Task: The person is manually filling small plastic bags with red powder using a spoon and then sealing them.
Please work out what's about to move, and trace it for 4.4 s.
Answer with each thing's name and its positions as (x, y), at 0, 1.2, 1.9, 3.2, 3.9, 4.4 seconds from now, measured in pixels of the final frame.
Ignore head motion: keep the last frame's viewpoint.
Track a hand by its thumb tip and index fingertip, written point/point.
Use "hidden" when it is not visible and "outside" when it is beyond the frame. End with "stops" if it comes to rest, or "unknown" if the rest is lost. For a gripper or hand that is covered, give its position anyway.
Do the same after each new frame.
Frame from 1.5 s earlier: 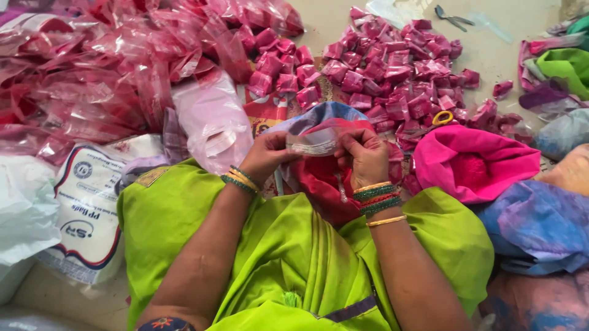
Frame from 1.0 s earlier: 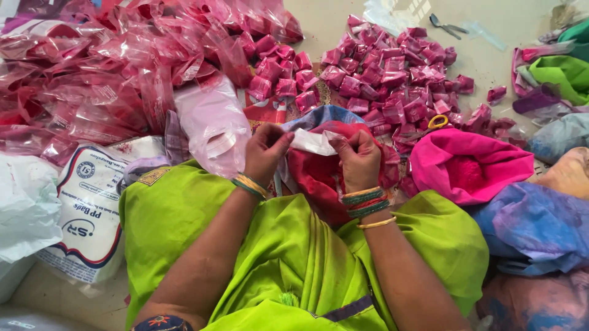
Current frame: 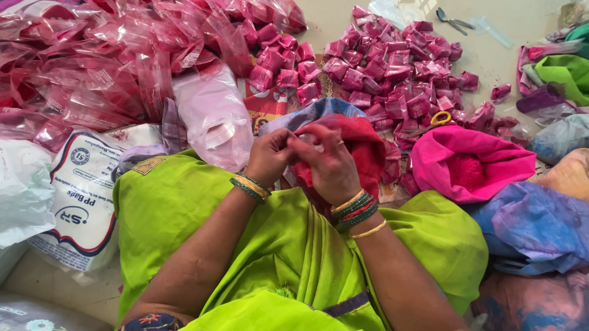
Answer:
small clear plastic bag: (302, 144) (297, 124) (266, 146) (275, 143) (276, 144) (280, 143)
small metal spoon: hidden hidden hidden (347, 161) (348, 157) (345, 147)
left hand: (298, 147)/(299, 146) (319, 146)/(306, 134) (245, 117)/(242, 112) (247, 116)/(256, 121) (251, 119)/(244, 121) (254, 117)/(246, 119)
right hand: (310, 157)/(292, 138) (299, 175)/(304, 158) (319, 165)/(310, 156) (347, 155)/(349, 153) (362, 154)/(354, 151) (375, 147)/(368, 142)

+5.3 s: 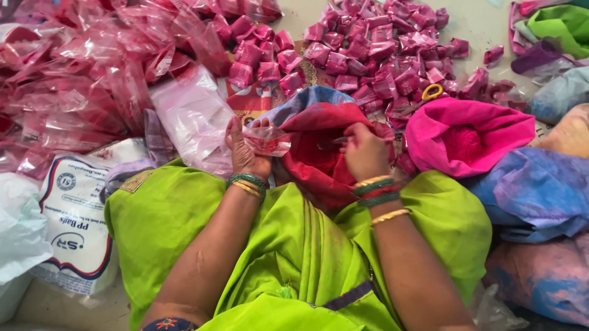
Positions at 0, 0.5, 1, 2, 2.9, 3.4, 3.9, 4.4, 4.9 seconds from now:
small clear plastic bag: (267, 141) (267, 141) (264, 140) (264, 140) (264, 140) (256, 136) (261, 138) stops
small metal spoon: (339, 141) (333, 145) (325, 136) (333, 140) (326, 137) (271, 141) (337, 139) (329, 148) (325, 135)
left hand: (235, 120)/(234, 121) (235, 119)/(234, 119) (233, 120)/(233, 121) (230, 119)/(245, 121) (228, 119)/(244, 121) (222, 126)/(240, 122) (225, 125)/(240, 123) (227, 123)/(247, 120) (226, 122)/(253, 117)
right hand: (351, 136)/(346, 132) (352, 138)/(346, 135) (352, 130)/(345, 128) (340, 132)/(338, 131) (353, 129)/(347, 126) (288, 161)/(274, 147) (345, 133)/(343, 130) (345, 140)/(341, 139) (352, 129)/(347, 126)

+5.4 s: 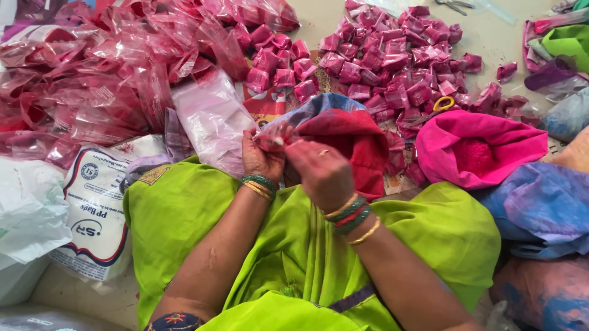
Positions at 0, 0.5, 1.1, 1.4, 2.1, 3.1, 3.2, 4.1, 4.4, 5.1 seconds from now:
small clear plastic bag: (272, 138) (281, 143) (283, 142) (283, 141) (283, 139) (335, 140) (336, 142) (325, 147) (323, 158) (307, 138)
small metal spoon: (282, 142) (352, 154) (353, 153) (344, 142) (361, 147) hidden hidden hidden hidden (358, 164)
left hand: (246, 128)/(271, 121) (249, 130)/(271, 124) (250, 127)/(268, 123) (252, 126)/(278, 123) (251, 127)/(274, 120) (323, 162)/(333, 149) (323, 165)/(330, 155) (327, 185)/(336, 157) (326, 182)/(330, 152) (312, 166)/(313, 143)
right hand: (300, 157)/(290, 145) (357, 149)/(357, 145) (374, 148)/(371, 146) (370, 138)/(367, 135) (367, 145)/(364, 137) (355, 138)/(359, 138) (357, 135)/(360, 138) (339, 160)/(333, 149) (339, 160)/(331, 150) (367, 139)/(376, 136)

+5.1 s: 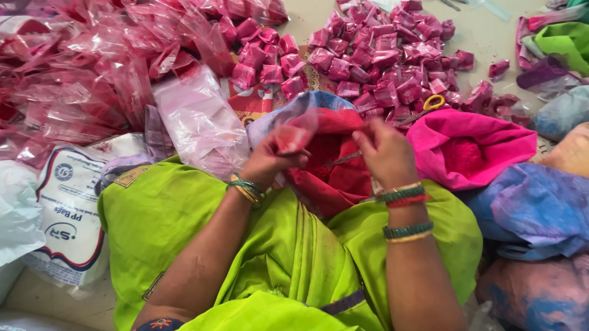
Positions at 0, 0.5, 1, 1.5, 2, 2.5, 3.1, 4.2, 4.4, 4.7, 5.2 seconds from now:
small clear plastic bag: (294, 133) (270, 114) (283, 119) (291, 121) (305, 132) (293, 133) (270, 120) (281, 121) stops
small metal spoon: (347, 159) (355, 153) (340, 154) (338, 154) (367, 124) (304, 131) (343, 155) (355, 148) (355, 149) (355, 147) (365, 150)
left hand: (301, 162)/(301, 138) (248, 122)/(285, 121) (296, 142)/(284, 118) (298, 141)/(286, 116) (301, 150)/(295, 125) (302, 150)/(292, 124) (235, 122)/(285, 120) (255, 120)/(292, 123) (256, 121)/(292, 123) (257, 121)/(291, 123) (281, 130)/(291, 123)
right hand: (355, 134)/(364, 130) (346, 155)/(352, 152) (345, 146)/(349, 145) (353, 144)/(356, 142) (395, 117)/(403, 117) (318, 147)/(320, 147) (349, 146)/(356, 144) (368, 139)/(375, 137) (366, 140)/(374, 138) (367, 139)/(375, 136) (358, 153)/(363, 147)

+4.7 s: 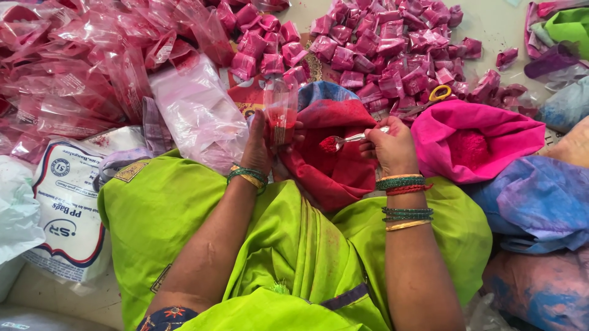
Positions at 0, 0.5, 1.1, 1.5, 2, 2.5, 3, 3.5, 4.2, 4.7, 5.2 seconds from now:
small clear plastic bag: (281, 112) (284, 111) (307, 72) outside hidden hidden hidden hidden hidden hidden hidden
small metal spoon: (354, 138) (364, 141) (343, 124) stops
small clear plastic bag: hidden hidden hidden hidden hidden hidden hidden (280, 145) (294, 132) (305, 120) (294, 145)
left hand: (254, 111)/(290, 113) (279, 120)/(289, 113) (294, 128)/(283, 97) (243, 157)/(234, 156) (247, 140)/(236, 125) (203, 114)/(207, 119) (207, 124)/(207, 122) (263, 145)/(260, 141) (270, 132)/(269, 134) (267, 119)/(253, 110) (287, 140)/(293, 137)
right hand: (367, 130)/(375, 127) (357, 144)/(362, 138) (320, 67)/(322, 56) outside (291, 63)/(281, 47) (323, 135)/(322, 127) (326, 134)/(325, 128) (302, 139)/(297, 119) (319, 129)/(317, 128) (318, 121)/(334, 136) (303, 136)/(300, 133)

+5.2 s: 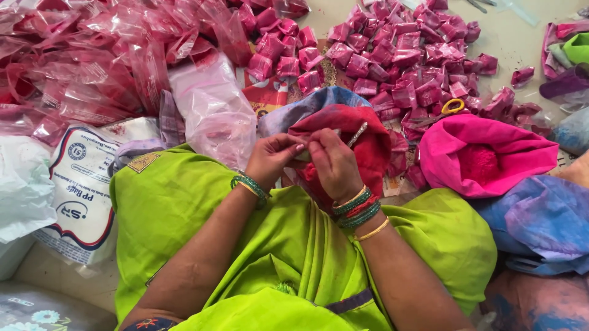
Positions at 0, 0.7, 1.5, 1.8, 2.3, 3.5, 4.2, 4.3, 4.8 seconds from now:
small metal spoon: (357, 135) (357, 135) (357, 135) (357, 135) (357, 135) (350, 143) (354, 145) (357, 143) (322, 133)
small clear plastic bag: (305, 152) (295, 161) (291, 163) (297, 137) (288, 146) (272, 143) stops
left hand: (298, 146)/(304, 143) (293, 145)/(293, 149) (297, 143)/(293, 143) (305, 159)/(301, 151) (280, 137)/(256, 101) (246, 117)/(270, 120) (242, 115)/(270, 117) (243, 116)/(270, 117) (238, 120)/(272, 120)
right hand: (315, 144)/(311, 141) (304, 165)/(297, 155) (292, 177)/(297, 150) (302, 174)/(307, 167) (287, 184)/(277, 146) (349, 138)/(353, 138) (367, 136)/(373, 136) (372, 135)/(376, 133) (335, 127)/(338, 128)

